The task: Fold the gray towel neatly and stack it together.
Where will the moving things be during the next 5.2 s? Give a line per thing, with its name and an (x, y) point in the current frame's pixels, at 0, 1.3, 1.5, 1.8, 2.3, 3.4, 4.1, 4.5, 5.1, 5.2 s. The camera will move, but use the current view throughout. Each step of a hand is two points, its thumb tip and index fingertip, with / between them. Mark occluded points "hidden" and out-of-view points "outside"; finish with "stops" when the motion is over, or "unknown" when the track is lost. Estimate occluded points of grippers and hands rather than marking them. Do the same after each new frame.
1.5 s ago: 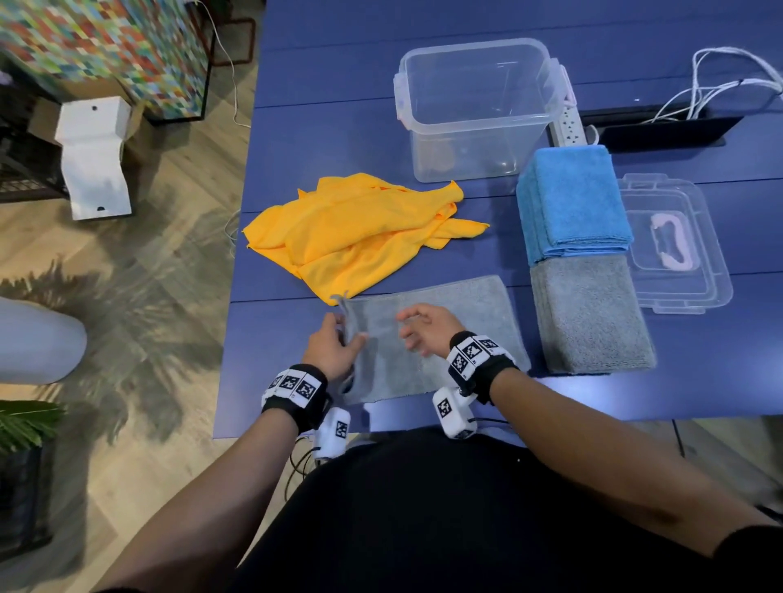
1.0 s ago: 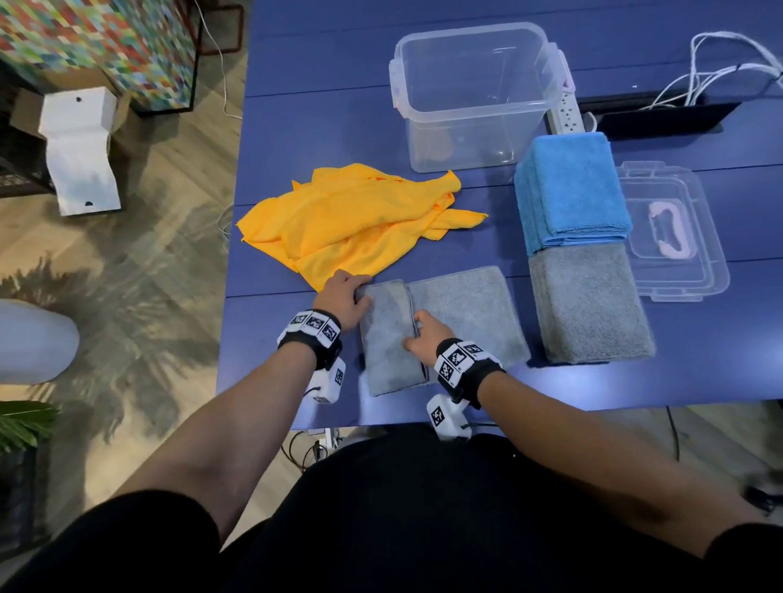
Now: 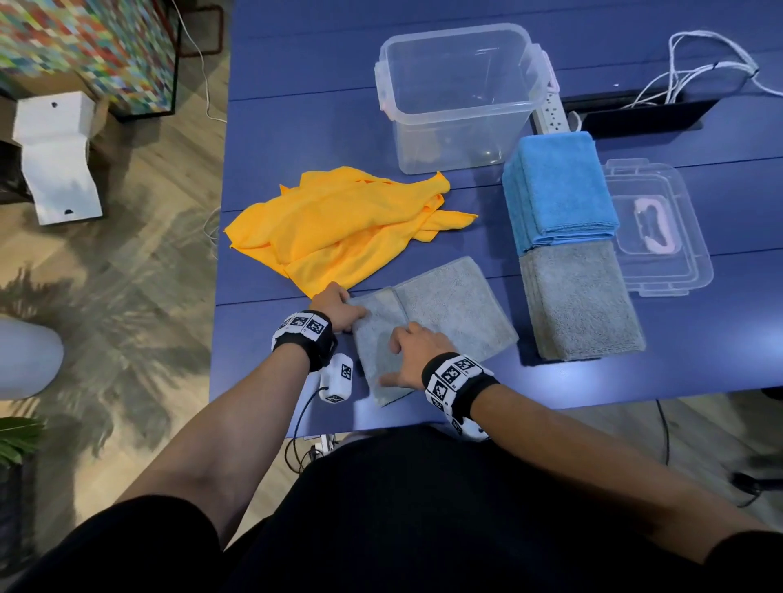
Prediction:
gray towel: (434, 320) (450, 306) (450, 311) (453, 300) (455, 298) (461, 334) (521, 281) (584, 295) (592, 298) (578, 300)
left hand: (366, 310)/(348, 302) (430, 282)/(423, 280) (434, 273)/(407, 291) (442, 256)/(420, 271) (448, 256)/(429, 250) (453, 313)/(430, 301) (523, 245)/(493, 255) (576, 258)/(554, 253) (601, 276)/(583, 248) (602, 316)/(582, 265)
right hand: (383, 384)/(396, 351) (465, 323)/(476, 316) (475, 324)/(485, 313) (495, 304)/(495, 303) (488, 302)/(498, 295) (502, 327)/(478, 309) (540, 255)/(532, 267) (621, 272)/(624, 273) (618, 276)/(617, 253) (598, 283)/(593, 254)

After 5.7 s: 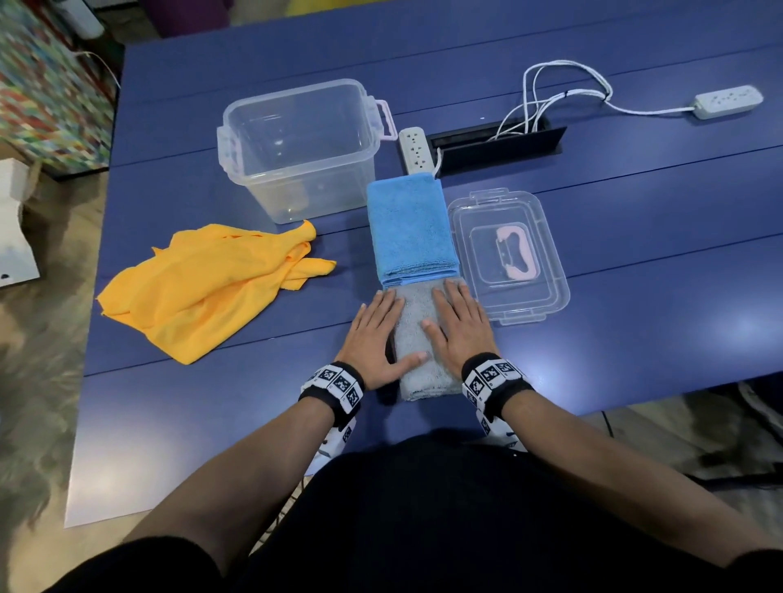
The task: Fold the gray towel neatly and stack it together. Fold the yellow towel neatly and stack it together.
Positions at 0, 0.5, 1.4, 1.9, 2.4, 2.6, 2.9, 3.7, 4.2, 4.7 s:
yellow towel: hidden hidden (244, 391) (250, 383) (248, 328) (246, 321) (249, 317) (250, 398) (274, 392) (273, 367)
yellow towel: hidden hidden outside outside (33, 301) (0, 301) outside outside (46, 323) outside
yellow towel: (209, 279) (209, 279) (229, 329) (230, 316) (175, 266) (158, 261) (116, 263) (155, 298) (151, 262) (45, 290)
left hand: (424, 357)/(402, 297) (407, 380)/(387, 300) (246, 411)/(245, 405) (223, 342)/(217, 325) (149, 272)/(131, 271) (148, 262)/(132, 255) (144, 240)/(120, 243) (261, 303)/(266, 304) (242, 306)/(253, 288) (228, 334)/(226, 329)
right hand: (428, 319)/(440, 287) (417, 318)/(449, 281) (280, 361)/(283, 326) (273, 377)/(277, 363) (293, 340)/(306, 310) (278, 326)/(299, 274) (279, 305)/(298, 268) (303, 407)/(307, 406) (316, 385)/(338, 390) (308, 329)/(317, 301)

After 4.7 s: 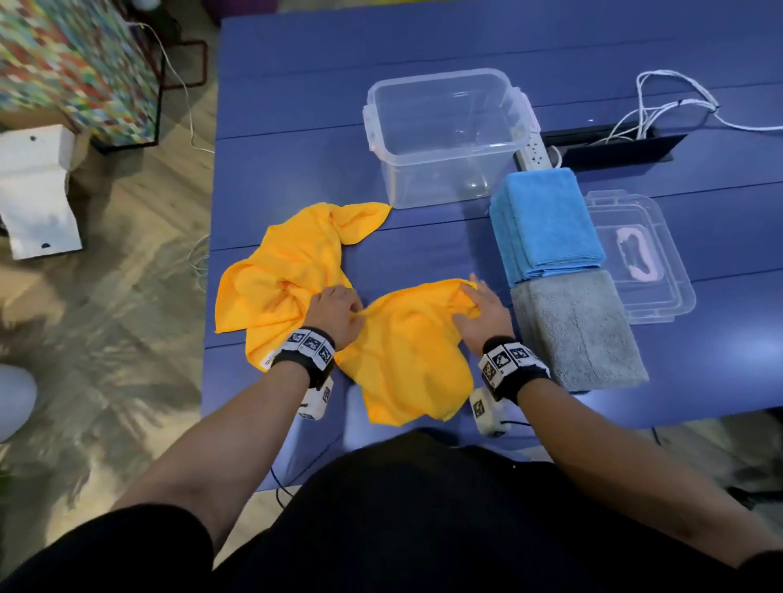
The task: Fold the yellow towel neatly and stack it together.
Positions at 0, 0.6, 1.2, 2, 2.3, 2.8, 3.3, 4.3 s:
yellow towel: (410, 350) (402, 295) (410, 320) (412, 377) (403, 350) (407, 344) (404, 339) (419, 353)
left hand: (362, 314)/(357, 309) (322, 230)/(319, 243) (359, 316)/(342, 300) (345, 356)/(339, 357) (349, 309)/(335, 289) (367, 386)/(337, 317) (407, 433)/(395, 403) (381, 408)/(368, 383)
right hand: (455, 314)/(459, 287) (512, 259)/(487, 248) (503, 268)/(506, 274) (476, 323)/(493, 329) (463, 286)/(475, 263) (461, 380)/(461, 315) (454, 434)/(435, 396) (492, 360)/(496, 358)

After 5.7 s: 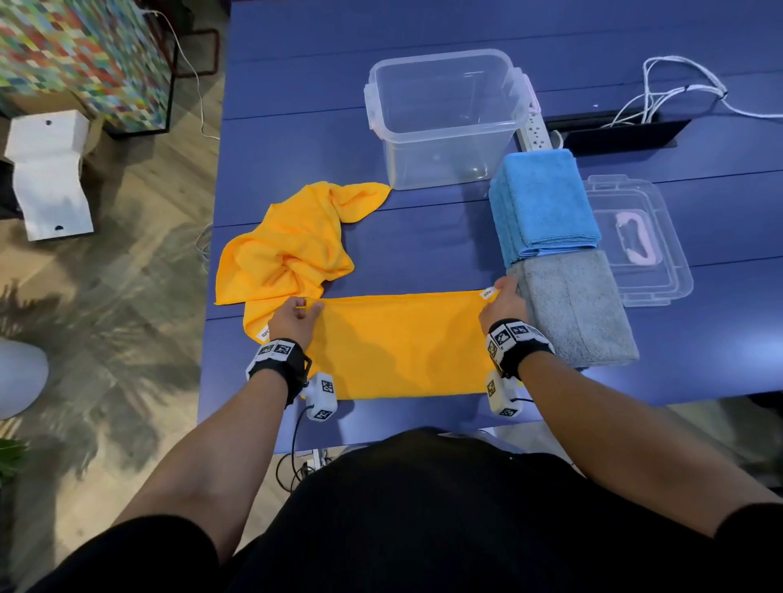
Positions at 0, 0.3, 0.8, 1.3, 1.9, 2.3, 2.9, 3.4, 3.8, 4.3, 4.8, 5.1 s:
yellow towel: (401, 345) (399, 343) (394, 344) (393, 342) (434, 338) (432, 337) (420, 325) (434, 310) (443, 310) (452, 306) (455, 296) (448, 297)
left hand: (319, 301)/(306, 308) (317, 303)/(306, 313) (331, 323)/(301, 331) (321, 326)/(291, 326) (405, 343)/(400, 338) (378, 301)/(371, 293) (367, 303)/(351, 307) (376, 294)/(382, 277) (419, 284)/(410, 281) (439, 270)/(428, 264) (425, 253)/(404, 254) (445, 318)/(436, 294)
right hand: (503, 310)/(501, 288) (502, 307)/(506, 283) (458, 315)/(458, 299) (449, 327)/(473, 289) (409, 336)/(411, 338) (418, 328)/(420, 312) (381, 353)/(398, 346) (422, 350)/(415, 326) (477, 324)/(472, 318) (483, 320)/(492, 293) (498, 324)/(491, 310) (480, 333)/(477, 310)

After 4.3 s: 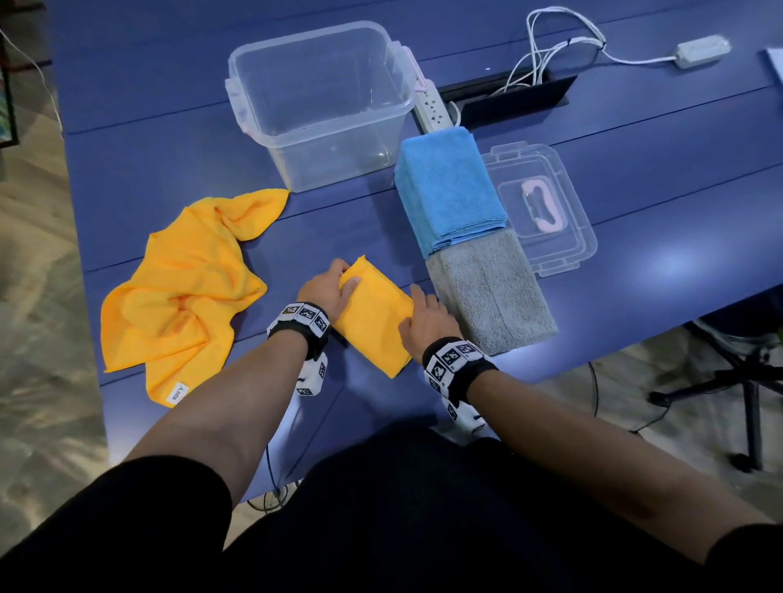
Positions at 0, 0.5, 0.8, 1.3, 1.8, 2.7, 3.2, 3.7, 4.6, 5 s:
yellow towel: (373, 315) (373, 306) (366, 309) (365, 313) (363, 255) (373, 208) (367, 222) stops
yellow towel: (169, 320) (169, 320) (169, 320) (169, 320) (169, 320) (169, 320) (169, 320) (167, 320) (286, 292) (281, 304)
left hand: (355, 276)/(344, 270) (336, 262)/(314, 267) (370, 328)/(358, 301) (366, 352)/(325, 288) (350, 273)/(328, 270) (379, 250)/(368, 227) (286, 260)/(274, 251) (193, 368)/(182, 369) (210, 290)/(216, 280) (206, 278)/(207, 286)
right hand: (408, 322)/(413, 291) (424, 323)/(415, 308) (407, 336)/(401, 312) (399, 355)/(397, 293) (410, 280)/(405, 267) (397, 266)/(393, 240) (372, 308)/(362, 294) (319, 359)/(314, 320) (318, 237)/(339, 279) (364, 233)/(381, 252)

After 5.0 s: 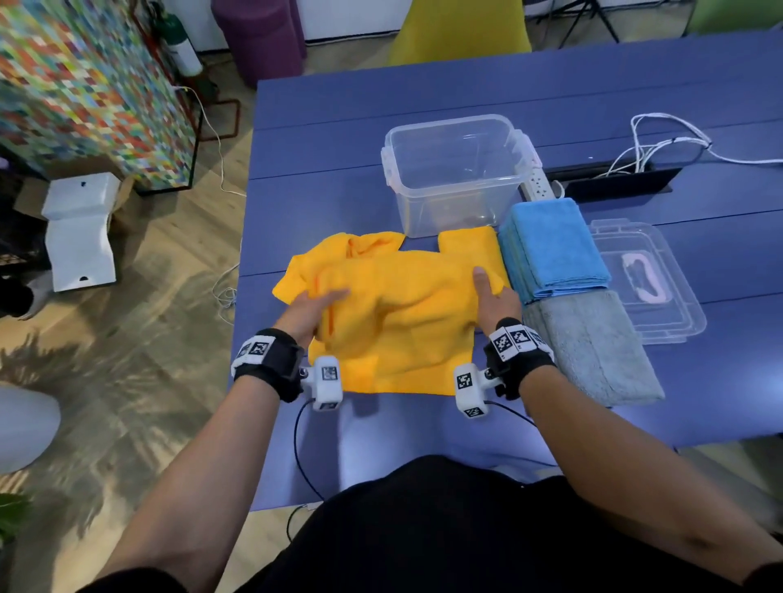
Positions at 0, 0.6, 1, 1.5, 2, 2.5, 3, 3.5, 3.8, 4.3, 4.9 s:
yellow towel: (394, 320) (397, 333) (405, 393) (404, 384) (409, 387) stops
left hand: (352, 282)/(343, 293) (341, 363)/(332, 351) (347, 381)/(325, 410) (313, 360)/(307, 372) (318, 356)/(316, 367) (317, 348)/(311, 358) (324, 364)/(305, 376) (329, 399)/(309, 405) (317, 390)/(300, 395) (337, 387)/(306, 386) (351, 365)/(338, 363)
right hand: (480, 268)/(487, 291) (457, 315)/(479, 340) (466, 378)/(488, 380) (497, 344)/(503, 355) (507, 349)/(513, 350) (506, 333)/(511, 343) (473, 343)/(488, 348) (452, 378)/(472, 371) (466, 418)/(477, 387) (465, 369)/(481, 337) (455, 349)/(452, 337)

